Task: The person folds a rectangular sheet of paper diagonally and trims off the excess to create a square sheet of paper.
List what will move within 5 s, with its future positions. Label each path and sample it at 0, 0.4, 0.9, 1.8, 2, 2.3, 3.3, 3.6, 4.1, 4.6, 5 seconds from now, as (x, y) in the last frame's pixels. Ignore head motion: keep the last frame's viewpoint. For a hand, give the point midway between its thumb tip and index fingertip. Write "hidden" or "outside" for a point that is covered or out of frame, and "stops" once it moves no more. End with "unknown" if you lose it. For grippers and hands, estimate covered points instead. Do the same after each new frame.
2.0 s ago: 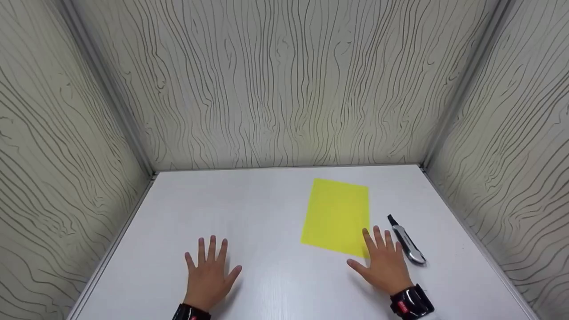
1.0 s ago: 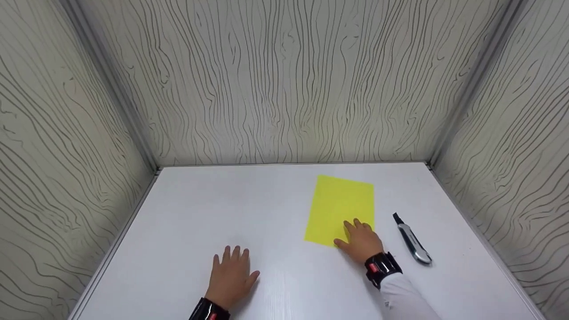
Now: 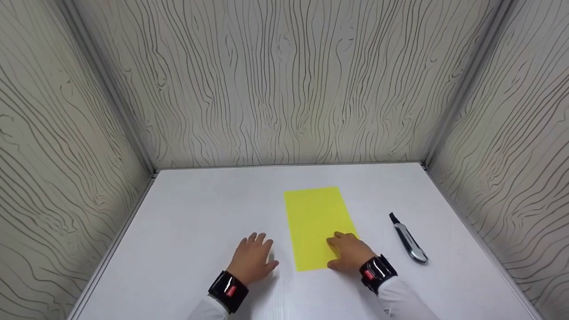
yellow sheet of paper: (321, 227) (307, 241) (304, 252) (304, 252) (304, 251) (304, 251) (301, 246) (301, 245) (301, 245) (298, 239) (296, 239)
left hand: (281, 261) (295, 269) (312, 278) (315, 280) (315, 279) (311, 278) (298, 272) (296, 270) (296, 267) stops
right hand: (335, 260) (334, 274) (338, 281) (325, 285) (325, 285) (325, 285) (325, 276) (325, 274) (328, 271) (334, 261) (342, 259)

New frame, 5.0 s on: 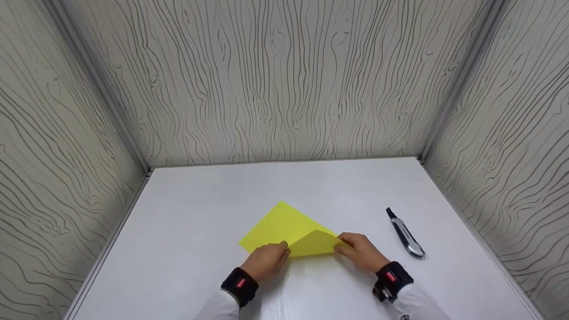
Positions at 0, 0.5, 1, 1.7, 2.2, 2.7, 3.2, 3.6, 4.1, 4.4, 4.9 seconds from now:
left hand: (293, 262) (297, 248) (305, 248) (310, 255) (314, 258) (313, 259) stops
right hand: (340, 255) (343, 249) (339, 247) (338, 243) (338, 243) (338, 243) (337, 242) (329, 252) (327, 266) stops

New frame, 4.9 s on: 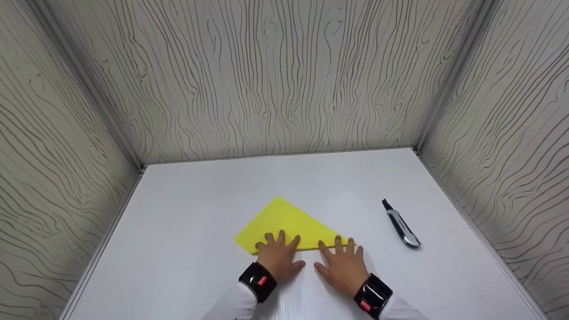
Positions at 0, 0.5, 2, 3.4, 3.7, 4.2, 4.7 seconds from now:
left hand: (309, 257) (308, 256) (302, 245) (302, 247) stops
right hand: (325, 260) (324, 260) (323, 261) (315, 245) (314, 244) (320, 245) (322, 249)

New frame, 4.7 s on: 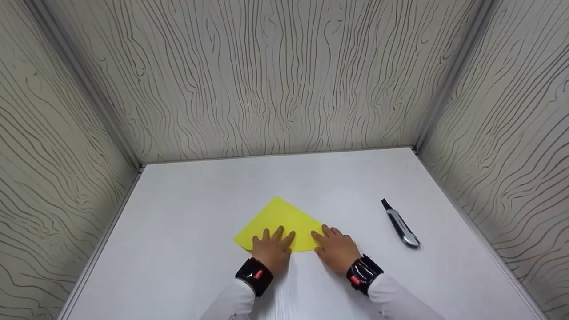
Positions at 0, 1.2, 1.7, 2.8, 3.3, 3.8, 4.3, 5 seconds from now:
left hand: (299, 248) (298, 248) (297, 264) (304, 269) (304, 268) (295, 276) (297, 279) (294, 282)
right hand: (322, 249) (329, 262) (330, 262) (342, 261) (350, 261) stops

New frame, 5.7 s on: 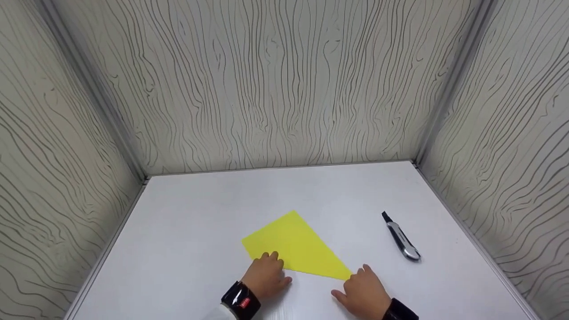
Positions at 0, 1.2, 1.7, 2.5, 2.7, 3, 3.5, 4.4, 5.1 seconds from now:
yellow sheet of paper: (293, 247) (311, 258) (311, 260) (313, 259) (311, 255) (309, 238) (311, 231) (313, 233) (315, 236)
left hand: (292, 284) (303, 270) (308, 276) (305, 264) (292, 242) (281, 231) (285, 228) (288, 230) (285, 234)
right hand: (352, 304) (327, 261) (325, 253) (324, 248) (325, 240) (327, 225) (333, 218) (332, 226) (333, 226)

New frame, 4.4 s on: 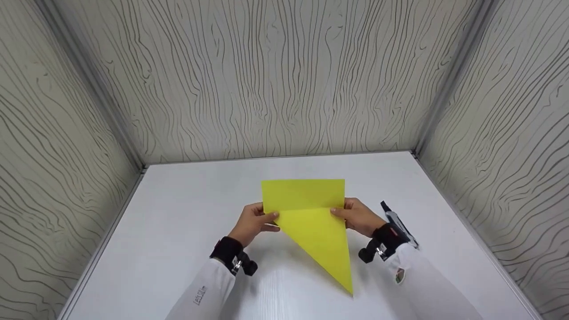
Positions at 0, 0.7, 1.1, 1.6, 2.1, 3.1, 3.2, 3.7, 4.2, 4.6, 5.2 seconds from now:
yellow sheet of paper: (313, 222) (315, 225) (321, 233) (323, 236) (321, 240) (319, 249) (320, 249) (320, 251) (322, 260) stops
left hand: (288, 219) (285, 223) (284, 222) (283, 221) (284, 221) (290, 232) (292, 232) (292, 233) (292, 245) (302, 245) (304, 245)
right hand: (332, 215) (333, 215) (334, 217) (338, 218) (342, 217) (333, 236) (333, 237) (331, 234) (329, 239) (327, 240) (324, 241)

